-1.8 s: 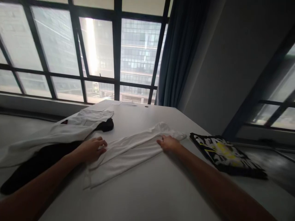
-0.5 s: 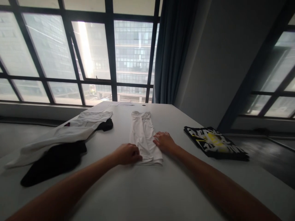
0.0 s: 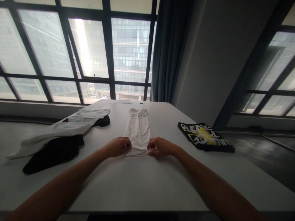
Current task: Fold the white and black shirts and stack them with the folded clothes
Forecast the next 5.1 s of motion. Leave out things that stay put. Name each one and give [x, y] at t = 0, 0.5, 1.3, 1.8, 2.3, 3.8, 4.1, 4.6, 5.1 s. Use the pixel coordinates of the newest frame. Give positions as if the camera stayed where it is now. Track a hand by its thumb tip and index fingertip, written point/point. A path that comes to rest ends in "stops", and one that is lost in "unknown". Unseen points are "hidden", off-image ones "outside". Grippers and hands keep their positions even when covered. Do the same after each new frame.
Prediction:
white shirt: [139, 131] [138, 133] [138, 132] [137, 129] [137, 131] [137, 132] [139, 133] [138, 133] [139, 138]
left hand: [131, 147]/[130, 150] [129, 154]/[128, 150] [131, 141]/[132, 143] [140, 150]/[138, 136] [122, 149]/[132, 147] [134, 163]/[141, 148] [124, 147]/[131, 146] [125, 146]/[128, 149] [126, 134]/[126, 132]
right hand: [151, 155]/[149, 151] [155, 151]/[154, 152] [145, 153]/[145, 144] [139, 140]/[136, 136] [137, 151]/[136, 145] [150, 153]/[149, 151] [160, 146]/[153, 144] [156, 145]/[153, 146] [154, 135]/[154, 133]

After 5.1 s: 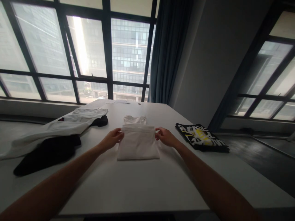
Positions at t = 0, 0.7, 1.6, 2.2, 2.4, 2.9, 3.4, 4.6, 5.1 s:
white shirt: [138, 139] [137, 138] [136, 138] [136, 138] [136, 138] [137, 137] [137, 141] [138, 158] [138, 158]
left hand: [126, 134]/[125, 132] [131, 150]/[127, 139] [121, 134]/[122, 134] [123, 137]/[123, 135] [122, 136]/[122, 137] [125, 136]/[125, 130] [127, 143]/[127, 140] [128, 146]/[130, 139] [129, 144]/[129, 138]
right hand: [154, 136]/[153, 134] [144, 149]/[144, 140] [153, 138]/[149, 134] [150, 139]/[149, 135] [150, 138]/[149, 136] [151, 136]/[150, 133] [148, 141]/[148, 141] [149, 141]/[141, 137] [153, 134]/[151, 134]

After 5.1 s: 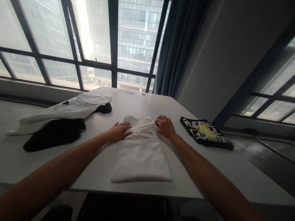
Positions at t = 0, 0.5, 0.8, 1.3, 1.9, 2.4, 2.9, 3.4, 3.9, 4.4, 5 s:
white shirt: [141, 146] [140, 146] [140, 146] [140, 147] [141, 149] [141, 149] [141, 149] [141, 148] [142, 143] [141, 140] [139, 135]
left hand: [132, 133]/[132, 127] [132, 132]/[131, 126] [131, 130]/[128, 124] [128, 118]/[127, 118] [135, 123]/[133, 124] [133, 121]/[132, 121] [128, 117]/[129, 113] [137, 134]/[137, 127] [142, 135]/[140, 125] [142, 133]/[140, 127] [137, 127]/[136, 124]
right hand: [157, 125]/[155, 125] [151, 130]/[149, 127] [151, 131]/[150, 127] [152, 131]/[150, 127] [158, 126]/[158, 126] [156, 126]/[157, 125] [159, 123]/[157, 120] [150, 131]/[149, 130] [147, 132]/[148, 127] stops

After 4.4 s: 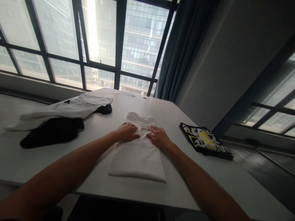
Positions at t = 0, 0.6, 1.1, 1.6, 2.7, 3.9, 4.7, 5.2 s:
white shirt: [139, 144] [137, 138] [138, 133] [139, 136] [138, 129] [139, 129] [137, 133] [138, 132]
left hand: [140, 136]/[138, 131] [136, 130]/[135, 127] [136, 131]/[136, 126] [121, 140]/[126, 139] [127, 118]/[127, 120] [130, 139]/[131, 126] [124, 132]/[118, 133] [124, 123]/[119, 126]
right hand: [147, 135]/[147, 130] [145, 136]/[146, 131] [146, 136]/[146, 131] [162, 145]/[151, 138] [154, 126]/[153, 125] [147, 134]/[149, 130] [148, 135]/[150, 136] [147, 136]/[149, 135]

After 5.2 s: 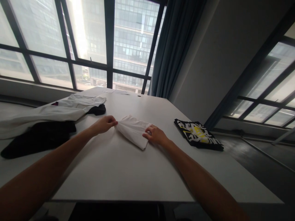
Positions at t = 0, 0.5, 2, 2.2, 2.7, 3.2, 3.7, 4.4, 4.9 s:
white shirt: [133, 131] [132, 131] [134, 137] [135, 138] [132, 136] [138, 137] [137, 137] [139, 131] [135, 130]
left hand: [118, 124]/[114, 126] [116, 134]/[113, 133] [128, 140]/[132, 131] [135, 142]/[139, 133] [138, 156]/[146, 148] [128, 134]/[124, 137] [129, 139]/[131, 132] [126, 138]/[131, 133] [117, 130]/[124, 129]
right hand: [143, 135]/[145, 133] [144, 134]/[145, 133] [142, 132]/[143, 129] [143, 134]/[142, 128] [143, 134]/[143, 128] [145, 130]/[150, 135] [146, 130]/[150, 133] [151, 133]/[149, 133] [154, 134]/[147, 129]

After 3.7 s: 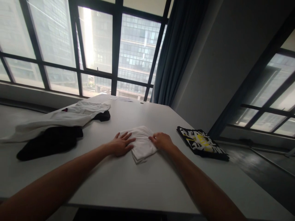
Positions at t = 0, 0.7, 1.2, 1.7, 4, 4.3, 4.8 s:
white shirt: [142, 144] [143, 138] [141, 137] [140, 140] [201, 135] [198, 137] [204, 140]
left hand: [133, 145]/[135, 138] [130, 144]/[135, 139] [122, 136]/[128, 135] [141, 162]/[150, 154] unknown
right hand: [150, 137]/[153, 140] [154, 140]/[152, 140] [157, 141]/[150, 136] [152, 135]/[156, 135] [211, 135]/[221, 133] [200, 134]/[204, 131] [178, 131]/[180, 130]

